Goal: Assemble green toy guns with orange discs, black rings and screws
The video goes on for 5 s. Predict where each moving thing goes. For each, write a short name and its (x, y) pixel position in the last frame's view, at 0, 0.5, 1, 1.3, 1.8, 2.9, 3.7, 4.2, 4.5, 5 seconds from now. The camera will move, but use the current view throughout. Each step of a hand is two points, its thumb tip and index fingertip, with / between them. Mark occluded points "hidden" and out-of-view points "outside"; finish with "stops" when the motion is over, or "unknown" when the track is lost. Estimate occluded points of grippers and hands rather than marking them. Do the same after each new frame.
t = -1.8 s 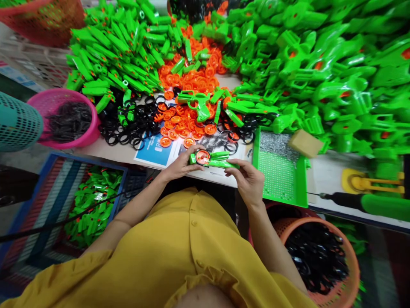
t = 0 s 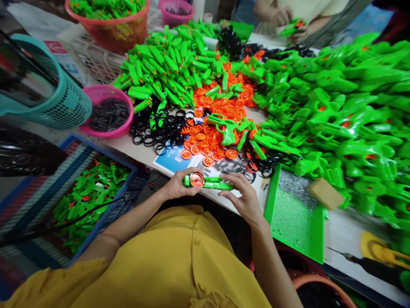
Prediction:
green toy gun with orange disc: (205, 181) (172, 176) (167, 176) (171, 177) (183, 177) (183, 181) (178, 181) stops
black plastic ring: hidden hidden (162, 156) (174, 161) (178, 166) stops
black plastic ring: hidden hidden (162, 150) (176, 156) stops
slim green plastic part: hidden hidden hidden hidden hidden (203, 142) (203, 172) (198, 166) (192, 165) (190, 172)
left hand: (202, 191)/(202, 177) (169, 183)/(169, 173) (164, 184)/(164, 173) (168, 183)/(169, 173) (178, 184)/(180, 173) (180, 186)/(182, 177) (175, 185)/(177, 177) stops
right hand: (221, 189)/(220, 176) (181, 151)/(177, 149) (171, 157)/(170, 159) (184, 165)/(185, 166) (187, 123)/(186, 124) (194, 144)/(198, 140) (201, 173)/(199, 169) (195, 171)/(195, 160) (193, 165)/(188, 162) (194, 170)/(188, 168)

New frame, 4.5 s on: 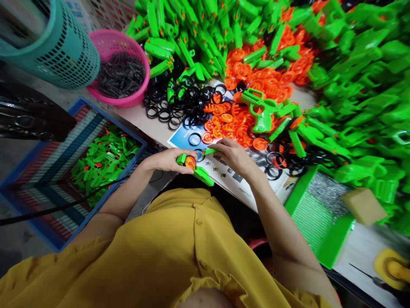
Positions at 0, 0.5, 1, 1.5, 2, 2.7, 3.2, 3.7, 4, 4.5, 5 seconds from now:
slim green plastic part: (211, 151) (209, 159) (207, 155) (209, 156) (209, 155) (209, 157) stops
right hand: (213, 152)/(207, 147) (213, 157)/(207, 153) (212, 152)/(205, 150) (216, 154)/(208, 151) (216, 154)/(206, 152) (216, 155)/(207, 151) (214, 159)/(204, 155) (211, 161)/(206, 157) stops

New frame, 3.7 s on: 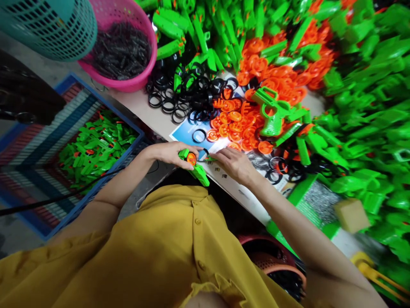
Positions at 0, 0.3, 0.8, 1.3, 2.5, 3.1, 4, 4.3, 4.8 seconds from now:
green toy gun with orange disc: (195, 165) (195, 165) (195, 165) (195, 165) (197, 166) (209, 174) (233, 189) (232, 191) (230, 188)
black plastic ring: (203, 154) (203, 154) (203, 155) (203, 154) (215, 151) (236, 163) (242, 180) (239, 180) (243, 184)
slim green plastic part: (212, 158) (211, 158) (211, 159) (212, 159) (231, 162) (249, 176) (251, 185) (249, 185) (253, 189)
left hand: (192, 170)/(198, 162) (192, 169)/(198, 162) (192, 169)/(198, 161) (192, 169)/(198, 162) (194, 170)/(200, 161) (201, 179)/(208, 168) (226, 193)/(232, 181) (223, 193)/(230, 178) (222, 185)/(227, 173)
right hand: (214, 160)/(209, 155) (217, 159)/(209, 155) (215, 161)/(210, 157) (214, 161)/(209, 158) (225, 150)/(219, 158) (245, 160)/(234, 170) (244, 180)/(238, 184) (240, 184)/(238, 179) (258, 186)/(235, 184)

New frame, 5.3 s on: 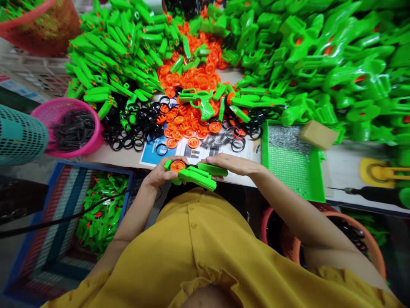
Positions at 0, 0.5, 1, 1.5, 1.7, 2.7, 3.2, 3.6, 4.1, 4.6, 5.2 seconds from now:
black plastic ring: (193, 168) (197, 158) (198, 153) (195, 156) (194, 162) (199, 163) (199, 163) (195, 165) (191, 164) stops
slim green plastic part: (213, 169) (217, 161) (219, 159) (209, 155) (206, 161) (214, 169) (211, 163) (209, 164) (205, 163) (204, 165) (207, 159)
left hand: (177, 175)/(187, 165) (177, 179)/(184, 167) (185, 184)/(191, 172) (183, 181)/(189, 168) (184, 181)/(191, 168) (184, 179)/(193, 167) (185, 180)/(194, 168) (173, 178)/(187, 169) (168, 175)/(181, 164) stops
right hand: (205, 159)/(198, 171) (207, 153)/(213, 161) (211, 143)/(213, 158) (202, 157)/(207, 160) (199, 165)/(202, 164) (204, 162)/(207, 167) (202, 166)/(197, 163) (200, 168)/(198, 159) (197, 167)/(196, 156) (197, 168)/(195, 159) (200, 164)/(195, 153)

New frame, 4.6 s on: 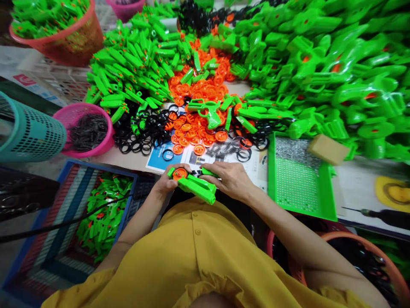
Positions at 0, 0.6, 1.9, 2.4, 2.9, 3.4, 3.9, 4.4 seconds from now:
green toy gun with orange disc: (191, 183) (191, 183) (204, 181) (196, 180) (186, 181) stops
black plastic ring: (195, 173) (196, 173) hidden hidden hidden hidden (175, 163) (175, 163)
slim green plastic part: (209, 173) (212, 168) (242, 173) (241, 168) (210, 147) (186, 129) (182, 132) (181, 133)
left hand: (174, 182)/(187, 172) (174, 182)/(188, 172) (201, 187)/(207, 174) (193, 185)/(200, 174) (183, 186)/(190, 174) stops
right hand: (202, 176)/(201, 167) (205, 172)/(200, 160) (242, 168)/(230, 163) (239, 162)/(227, 158) (209, 147)/(205, 140) (179, 131)/(184, 117) (176, 125)/(183, 116) (176, 126)/(179, 119)

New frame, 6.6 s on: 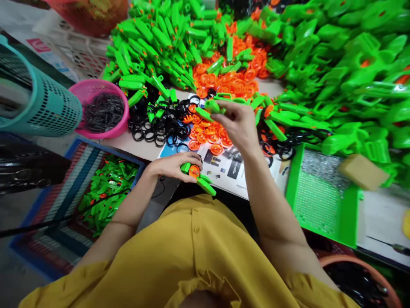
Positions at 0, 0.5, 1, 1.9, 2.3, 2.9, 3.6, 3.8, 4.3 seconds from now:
green toy gun with orange disc: (198, 176) (193, 181) (197, 187) (188, 181) (188, 180) (189, 179) (189, 179) (189, 179) (182, 182)
black plastic ring: (197, 158) (197, 158) (197, 158) (190, 164) (190, 164) (188, 164) (185, 163) (185, 163) (191, 162)
slim green plastic part: hidden (223, 163) (221, 164) (207, 164) (206, 165) (204, 165) (202, 168) (201, 169) (206, 164)
left hand: (194, 182)/(201, 171) (189, 187)/(194, 176) (194, 194)/(199, 182) (187, 188)/(191, 178) (187, 188)/(192, 178) (187, 186)/(192, 177) (187, 185)/(192, 177) (187, 186)/(192, 176) (177, 187)/(185, 176)

